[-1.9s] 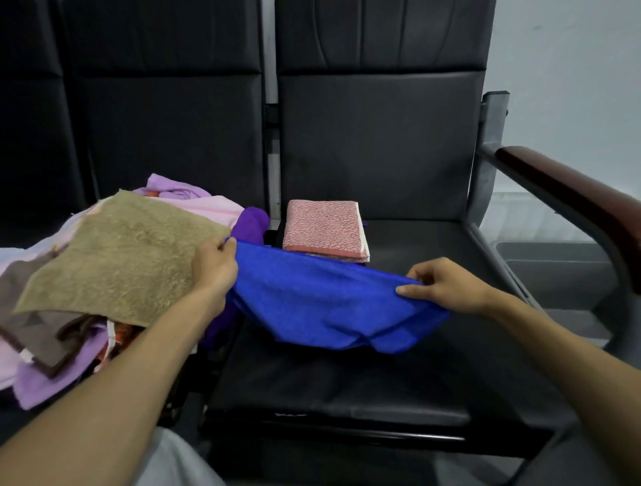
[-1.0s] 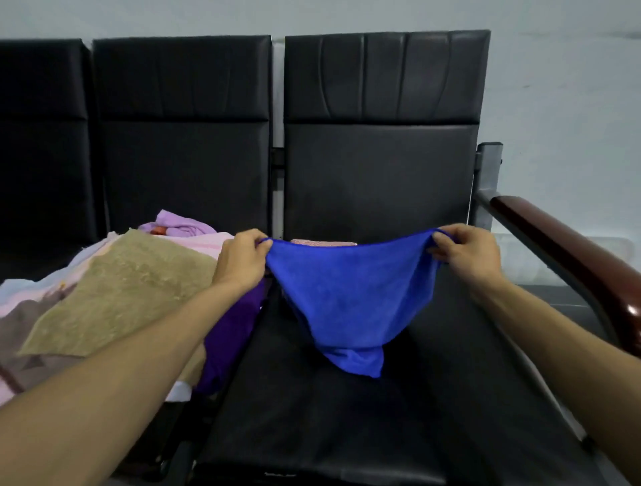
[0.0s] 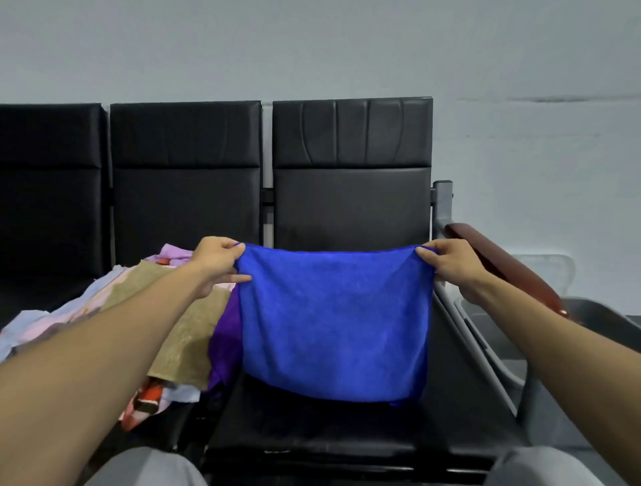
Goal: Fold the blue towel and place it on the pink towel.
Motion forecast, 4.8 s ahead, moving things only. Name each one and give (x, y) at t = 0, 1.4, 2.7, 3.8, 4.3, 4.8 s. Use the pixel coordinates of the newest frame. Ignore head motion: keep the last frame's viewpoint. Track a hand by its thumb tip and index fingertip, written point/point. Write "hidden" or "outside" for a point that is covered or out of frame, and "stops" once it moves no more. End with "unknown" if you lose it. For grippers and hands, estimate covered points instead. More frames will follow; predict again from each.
blue towel: (335, 323) (352, 378) (344, 379) (387, 383) (368, 365) (333, 308)
left hand: (243, 246)/(248, 251) (267, 330)/(271, 334) (278, 339)/(282, 344) (372, 348)/(387, 347) (331, 348)/(343, 344) (309, 315)/(320, 316)
right hand: (416, 248)/(413, 256) (429, 338)/(428, 346) (399, 360)/(413, 366) (414, 346)/(415, 366) (373, 323)/(380, 325) (358, 268)/(345, 279)

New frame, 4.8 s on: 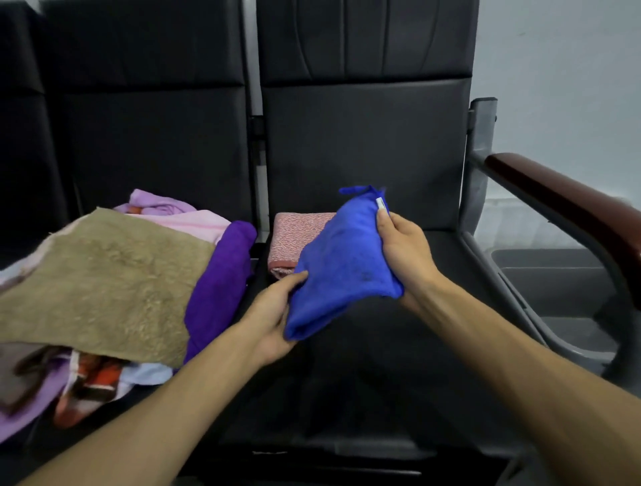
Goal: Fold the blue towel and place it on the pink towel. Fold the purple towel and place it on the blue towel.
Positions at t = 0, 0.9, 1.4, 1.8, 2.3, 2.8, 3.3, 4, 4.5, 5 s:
blue towel: (343, 266) (312, 238) stops
purple towel: (218, 289) (218, 289) (218, 289) (196, 287) (185, 300) (266, 267) (381, 315) (388, 331) (356, 364) (382, 331)
left hand: (311, 276)/(325, 277) (283, 237)/(279, 230) (213, 274)/(223, 261) (145, 302)/(156, 297) (152, 292)/(161, 290) (253, 263)/(257, 233) (353, 304)/(351, 282) (377, 308)/(376, 290) (355, 294)/(357, 301) (345, 304)/(355, 312)
right hand: (379, 209)/(359, 227) (342, 233)/(344, 225) (292, 251)/(284, 248) (204, 296)/(233, 288) (208, 270)/(212, 271) (299, 210)/(293, 215) (357, 275)/(355, 276) (375, 284)/(362, 289) (347, 324)/(364, 327) (374, 272)/(378, 295)

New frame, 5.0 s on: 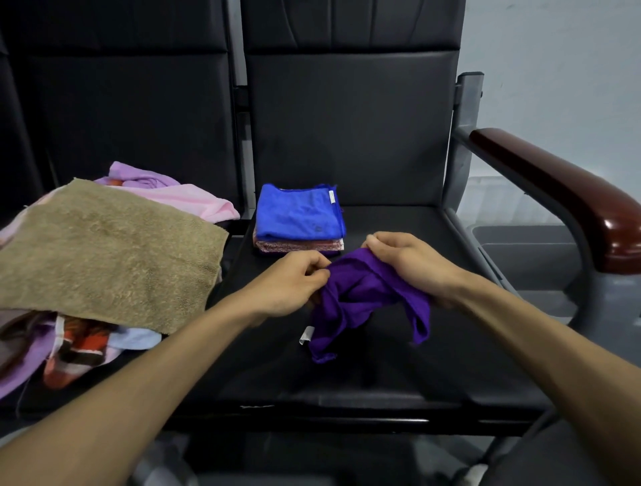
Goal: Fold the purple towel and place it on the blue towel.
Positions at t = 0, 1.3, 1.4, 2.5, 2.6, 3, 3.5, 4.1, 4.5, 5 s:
purple towel: (363, 291) (345, 302) (345, 302) (319, 188) (325, 173) (320, 173) (332, 204) (347, 350) (346, 333) (346, 332)
left hand: (329, 271)/(339, 279) (264, 279)/(258, 288) (258, 272)/(256, 275) (211, 118)/(221, 129) (201, 89)/(213, 103) (188, 73)/(201, 89) (190, 94)/(191, 127) (231, 295)/(233, 306) (244, 277)/(244, 283) (263, 307)/(231, 305)
right hand: (358, 239)/(361, 261) (409, 268)/(416, 276) (418, 271)/(419, 275) (456, 88)/(450, 106) (460, 69)/(451, 85) (463, 70)/(446, 84) (452, 93)/(433, 117) (444, 283)/(439, 296) (434, 283)/(432, 289) (414, 299)/(426, 280)

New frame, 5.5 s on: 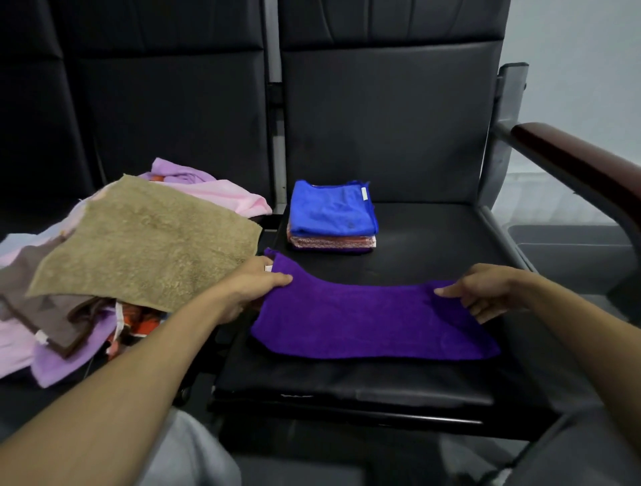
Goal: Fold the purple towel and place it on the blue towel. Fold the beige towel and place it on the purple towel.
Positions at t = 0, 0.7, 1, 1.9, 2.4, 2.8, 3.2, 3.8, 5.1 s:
purple towel: (371, 321) (429, 330) (422, 338) (391, 313) (362, 244) (345, 225) (335, 205) stops
beige towel: (150, 246) (150, 246) (150, 246) (150, 246) (150, 246) (150, 246) (150, 246) (150, 246) (127, 241)
left hand: (293, 278)/(292, 277) (430, 278)/(435, 280) (455, 291)/(448, 284) (361, 281)/(377, 276) (336, 252)/(341, 253) (305, 200)/(305, 204) (307, 184)/(302, 187) (270, 230)/(269, 215) (190, 250)/(202, 245)
right hand: (434, 296)/(450, 309) (471, 311)/(458, 321) (467, 301)/(457, 321) (400, 259)/(411, 253) (389, 184)/(380, 208) (376, 208)/(370, 208) (357, 195)/(358, 195) (335, 214)/(331, 199) (232, 221)/(230, 227)

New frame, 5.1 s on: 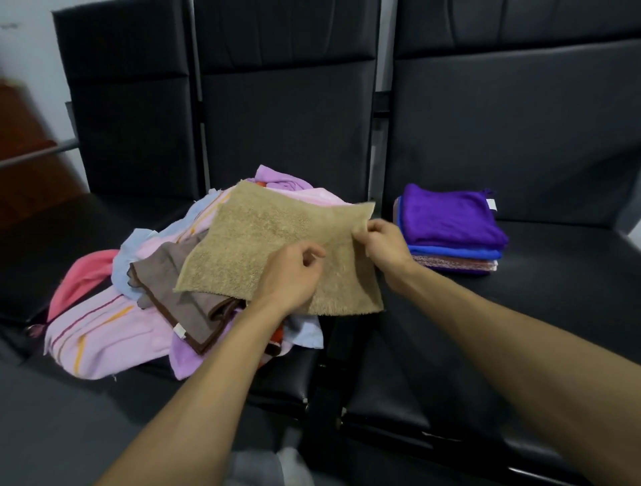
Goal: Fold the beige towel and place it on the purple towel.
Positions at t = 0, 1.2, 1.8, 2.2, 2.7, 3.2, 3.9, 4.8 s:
beige towel: (275, 246) (557, 381) (567, 382) (569, 379) (564, 389) (543, 385) (508, 366) (558, 162)
left hand: (319, 258)/(329, 255) (576, 311)/(593, 270) (599, 304)/(619, 276) (596, 311)/(594, 304) (589, 293)/(599, 263) (560, 279)/(532, 295) (474, 312)/(478, 306) (449, 86)/(455, 85)
right hand: (352, 231)/(352, 238) (601, 305)/(614, 302) (602, 314)/(619, 292) (613, 302)/(636, 285) (604, 281)/(625, 266) (592, 308)/(613, 296) (608, 321)/(632, 331) outside

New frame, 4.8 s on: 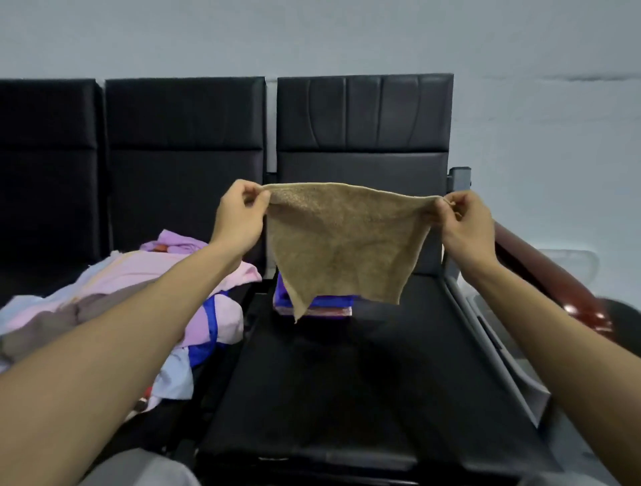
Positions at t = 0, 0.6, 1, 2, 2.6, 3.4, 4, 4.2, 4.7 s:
beige towel: (346, 240) (347, 390) (348, 390) (345, 388) (343, 378) (376, 392) (354, 368) (338, 332) (316, 315)
left hand: (265, 194)/(264, 195) (263, 337)/(260, 340) (273, 339)/(269, 342) (283, 379)/(253, 382) (294, 330)/(290, 334) (388, 354)/(390, 361) (326, 348)/(332, 351) (311, 316)/(309, 327) (285, 296)/(288, 294)
right hand: (440, 197)/(441, 202) (419, 335)/(424, 341) (414, 351)/(421, 356) (402, 375)/(419, 382) (400, 376)/(397, 383) (404, 367)/(400, 387) (353, 342)/(368, 350) (336, 308)/(339, 310) (343, 320)/(339, 314)

